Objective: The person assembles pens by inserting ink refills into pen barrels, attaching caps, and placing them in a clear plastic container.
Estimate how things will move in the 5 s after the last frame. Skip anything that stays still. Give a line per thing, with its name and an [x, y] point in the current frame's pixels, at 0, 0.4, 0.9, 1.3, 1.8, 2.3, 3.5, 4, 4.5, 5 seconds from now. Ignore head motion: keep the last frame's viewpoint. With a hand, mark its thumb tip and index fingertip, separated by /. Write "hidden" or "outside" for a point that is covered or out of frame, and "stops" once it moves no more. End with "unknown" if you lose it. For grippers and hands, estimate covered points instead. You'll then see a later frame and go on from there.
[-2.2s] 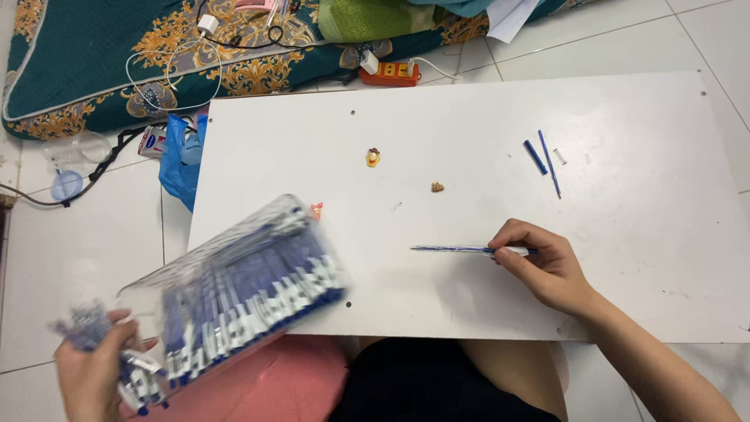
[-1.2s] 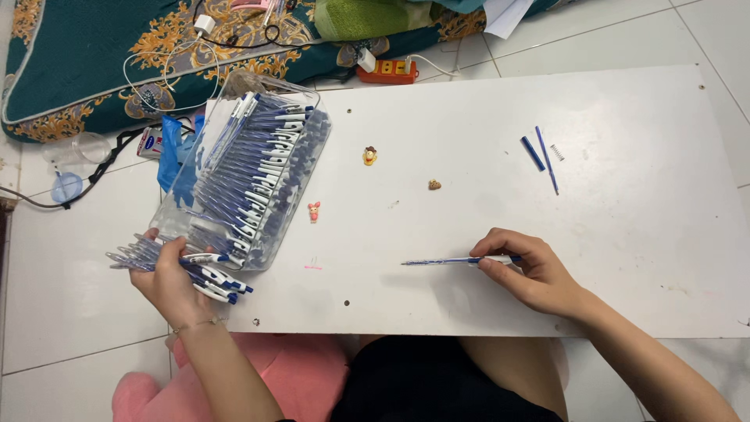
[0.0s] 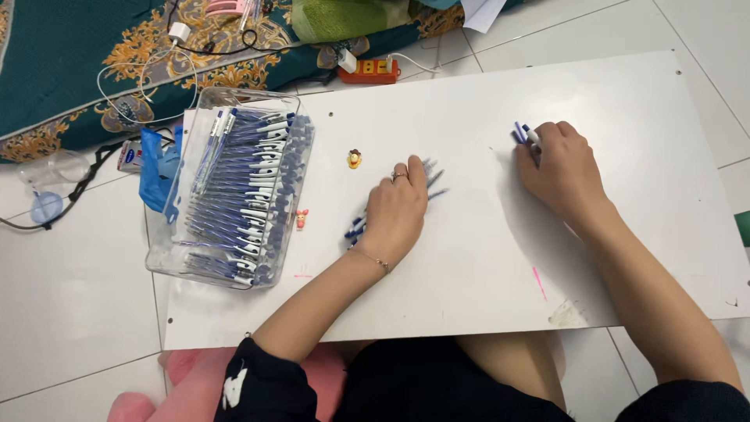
bunch of blue and white pens: [393, 211] [371, 195] [367, 197] [368, 197] [368, 196] [361, 195] stops
blue and white pen: [540, 144] [545, 151] [591, 133] [585, 132] [575, 135] [578, 133] [610, 121] [611, 121] [588, 123] [574, 134]
short dark blue pen plunger: [519, 137] [531, 141] [563, 123] [547, 126] [546, 125] [536, 132] [536, 132] [536, 132] [536, 132] [550, 132]
thin blue ink refill: [524, 137] [534, 134] [547, 131] [558, 128] [556, 137] [554, 146] [566, 141] [566, 141] [564, 133] hidden
left hand: [399, 200]/[409, 160] [409, 191]/[389, 149] [412, 183]/[375, 149] [414, 185]/[396, 175] [407, 193]/[400, 181] [407, 190]/[401, 178] [411, 199]/[398, 191] stops
right hand: [526, 149]/[540, 146] [539, 152]/[548, 148] [563, 133]/[572, 143] [558, 130]/[570, 147] [551, 131]/[565, 139] [561, 135]/[569, 135] [590, 121]/[590, 127] [596, 124]/[592, 128] [572, 123]/[572, 122] [556, 138]/[567, 141]

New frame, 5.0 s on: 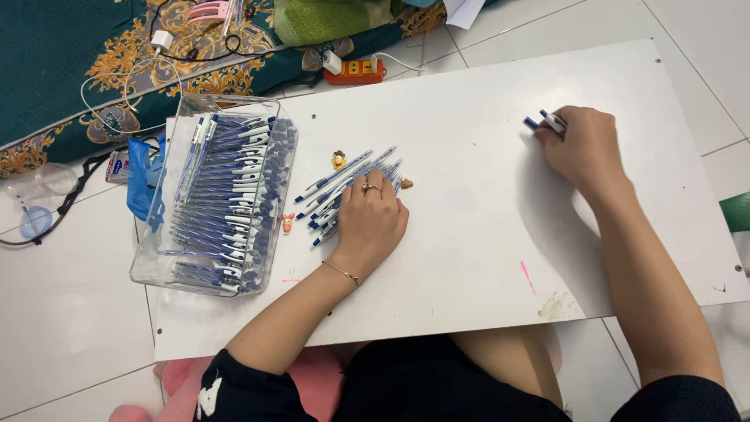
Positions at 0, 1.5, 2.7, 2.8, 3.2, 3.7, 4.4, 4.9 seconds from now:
blue and white pen: [558, 127] [713, 365] hidden hidden [541, 159] [489, 145] [484, 213] [486, 215]
short dark blue pen plunger: [533, 125] [721, 314] [692, 332] stops
pen with clear barrel and white clip: hidden hidden [401, 208] [406, 207] [414, 203] [408, 176] [413, 179] [414, 179]
left hand: [394, 199]/[384, 196] [393, 200]/[384, 198] [398, 190]/[401, 188] [401, 189]/[405, 183] [413, 193]/[413, 176] [425, 216]/[405, 152] [421, 219]/[415, 156] [421, 218]/[419, 157]
right hand: [541, 131]/[551, 134] [710, 311]/[706, 309] unknown

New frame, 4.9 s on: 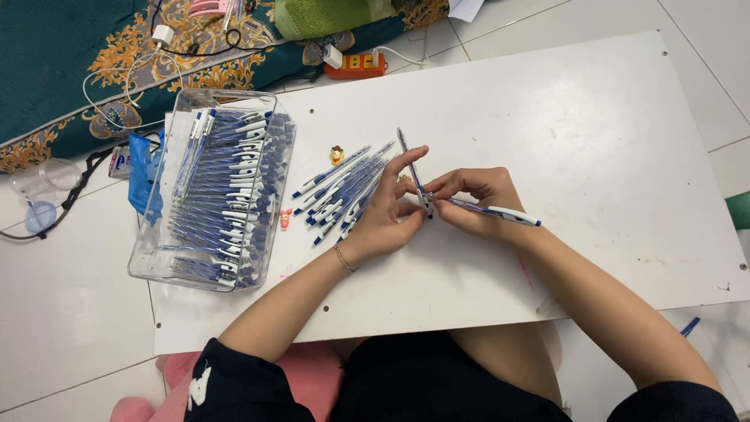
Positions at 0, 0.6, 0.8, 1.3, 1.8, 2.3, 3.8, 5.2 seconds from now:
blue and white pen: [485, 210] [487, 202] [495, 192] [465, 197] [470, 207] [504, 174] [469, 204] [551, 133]
pen with clear barrel and white clip: [414, 173] [415, 174] [417, 177] [381, 161] [346, 146] [343, 155] [340, 160] [377, 163]
short dark blue pen plunger: hidden hidden hidden hidden [430, 185] [472, 169] [565, 100] [565, 100]
thin blue ink refill: hidden hidden hidden hidden hidden [393, 170] [431, 188] [550, 106]
left hand: [420, 213]/[418, 151] [424, 213]/[417, 151] [424, 214]/[417, 155] [418, 193]/[374, 148] [389, 168]/[336, 133] [388, 164]/[339, 134] [393, 175]/[363, 160] [412, 181]/[409, 189]
right hand: [436, 203]/[435, 199] [435, 198]/[436, 198] [443, 190]/[444, 193] [424, 194]/[419, 189] [447, 195]/[438, 186] [497, 183]/[487, 170] [465, 209]/[452, 197] [538, 137]/[542, 121]

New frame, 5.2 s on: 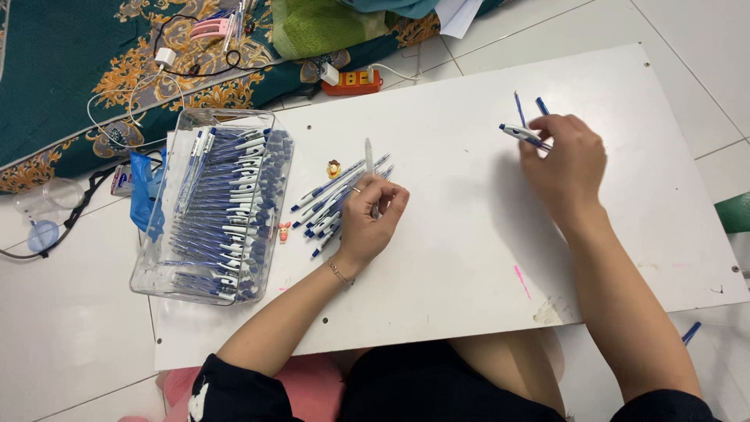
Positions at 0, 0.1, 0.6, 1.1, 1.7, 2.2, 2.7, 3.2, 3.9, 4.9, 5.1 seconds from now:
blue and white pen: [539, 143] [501, 190] [452, 231] [448, 215] [512, 126] [584, 97] [508, 173] [610, 112] [628, 110] [537, 172] [508, 211]
pen with clear barrel and white clip: [371, 176] [379, 181] [389, 186] [389, 182] [398, 182] [397, 180] [460, 177] [585, 115] [573, 119] stops
small metal spring: hidden hidden [417, 200] [429, 194] [502, 113] [496, 115] stops
left hand: [405, 192]/[402, 200] [413, 197]/[410, 203] [418, 203]/[418, 203] [420, 201]/[424, 196] [417, 211]/[425, 202] [402, 194]/[395, 160] [423, 212]/[420, 186] [377, 200]/[366, 198] [371, 205]/[372, 207] [394, 206]/[398, 190] [383, 192]/[382, 180]
right hand: [526, 147]/[529, 132] [467, 175]/[469, 156] [427, 208]/[423, 201] [438, 197]/[440, 187] [508, 129]/[512, 121] [575, 97]/[571, 95] [485, 166]/[480, 170] [603, 133]/[602, 135] [601, 113]/[604, 111] [501, 154]/[492, 147] [444, 206]/[455, 199]

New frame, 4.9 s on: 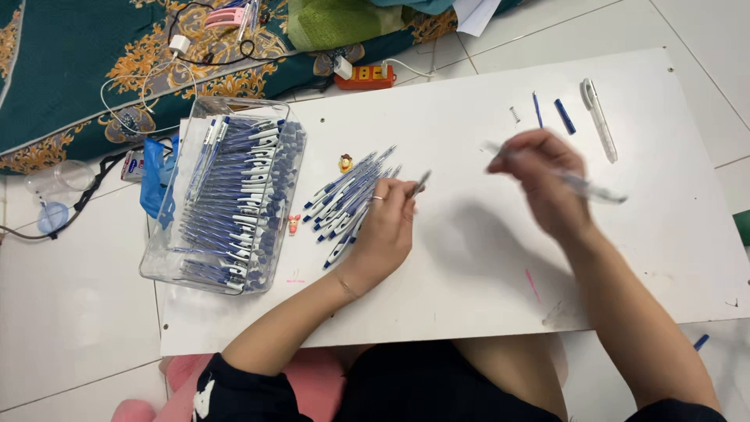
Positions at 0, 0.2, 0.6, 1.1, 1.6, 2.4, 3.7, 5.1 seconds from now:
blue and white pen: [557, 173] [525, 212] [507, 234] [492, 243] [504, 221] [484, 223] [507, 198] [608, 140]
pen with clear barrel and white clip: [412, 193] [408, 198] [404, 196] [410, 206] [394, 201] [368, 176] [393, 205] [487, 156]
short dark blue pen plunger: hidden hidden hidden hidden hidden [439, 202] [479, 165] [520, 156]
thin blue ink refill: hidden hidden hidden hidden hidden hidden [467, 135] [597, 78]
small metal spring: hidden hidden hidden hidden hidden hidden [426, 193] [510, 115]
left hand: [406, 203]/[412, 186] [396, 187]/[396, 175] [397, 186]/[390, 182] [414, 199]/[398, 194] [385, 193]/[372, 190] [361, 161]/[347, 163] [419, 206]/[422, 194] [512, 166]/[513, 175]
right hand: [520, 154]/[510, 146] [459, 205]/[471, 197] [440, 226]/[447, 221] [434, 225]/[443, 226] [453, 197]/[445, 196] [450, 212]/[441, 199] [476, 165]/[472, 164] [560, 111]/[551, 118]

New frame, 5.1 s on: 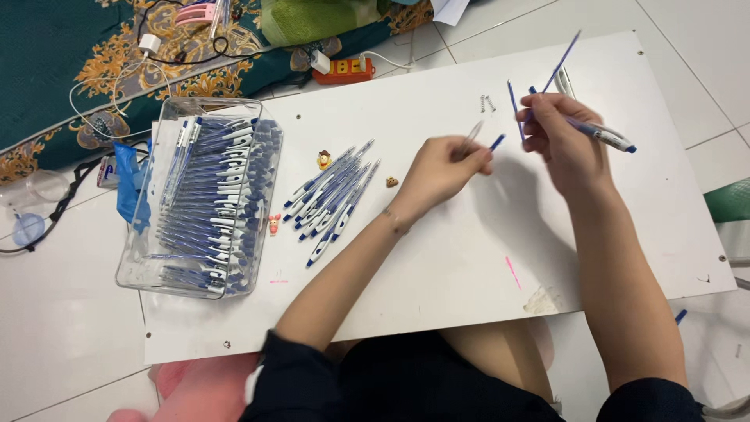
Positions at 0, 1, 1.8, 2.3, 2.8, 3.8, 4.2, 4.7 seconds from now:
blue and white pen: [580, 125] [534, 140] [501, 194] [548, 132] [550, 126] [558, 157] [603, 123] [636, 118]
pen with clear barrel and white clip: [463, 147] [420, 204] [417, 202] [417, 194] [418, 195] [541, 128] [590, 101] [629, 101]
short dark blue pen plunger: [495, 145] [451, 182] [446, 176] [531, 101] stops
thin blue ink refill: [560, 63] [519, 107] [508, 158] stops
left hand: [488, 155]/[489, 164] [451, 183]/[452, 190] [445, 176]/[445, 179] [427, 167]/[434, 168] [420, 176]/[430, 174] [416, 176]/[406, 152] [378, 180]/[368, 181] [384, 168]/[364, 160]
right hand: [533, 99]/[524, 106] [531, 126]/[536, 131] [456, 191]/[455, 162] [533, 118]/[537, 103] [544, 116]/[550, 99] [530, 130]/[532, 111] [597, 108]/[595, 98] [652, 116]/[646, 87]

